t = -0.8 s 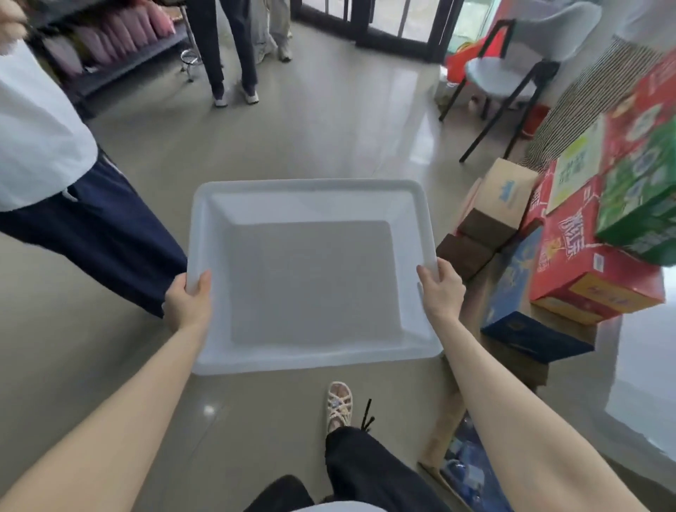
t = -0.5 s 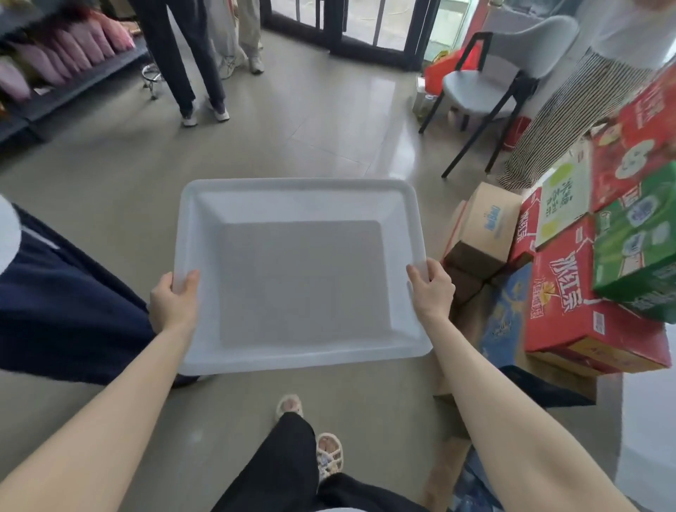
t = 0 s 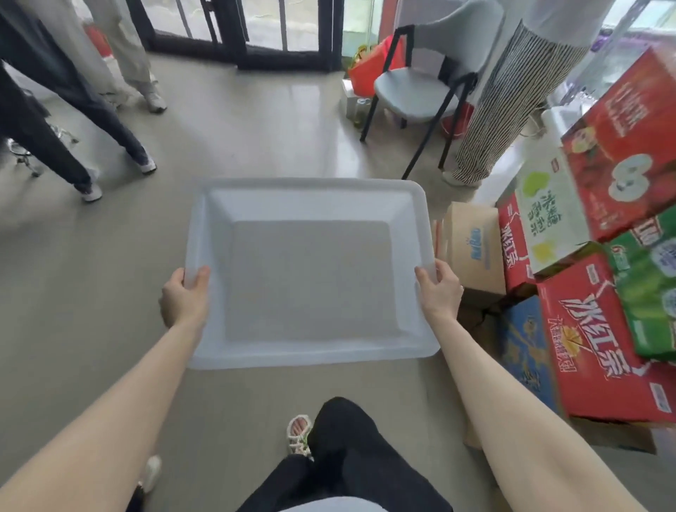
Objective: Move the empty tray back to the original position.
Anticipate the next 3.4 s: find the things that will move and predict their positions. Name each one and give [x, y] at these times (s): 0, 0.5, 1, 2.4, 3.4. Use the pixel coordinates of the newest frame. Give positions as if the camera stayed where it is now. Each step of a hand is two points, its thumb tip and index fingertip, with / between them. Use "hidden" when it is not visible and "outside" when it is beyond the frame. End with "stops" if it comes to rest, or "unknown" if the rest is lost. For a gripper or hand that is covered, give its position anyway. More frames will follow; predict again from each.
white translucent plastic tray: [313, 274] [369, 157] [422, 121] [478, 215] [483, 221]
left hand: [204, 267]/[201, 283] [299, 127]/[290, 138] [389, 78]/[381, 84] [474, 175]/[469, 174] [476, 182]/[476, 182]
right hand: [418, 265]/[428, 261] [450, 171]/[455, 175] [468, 166]/[473, 169] [481, 262]/[482, 267] [486, 269]/[488, 274]

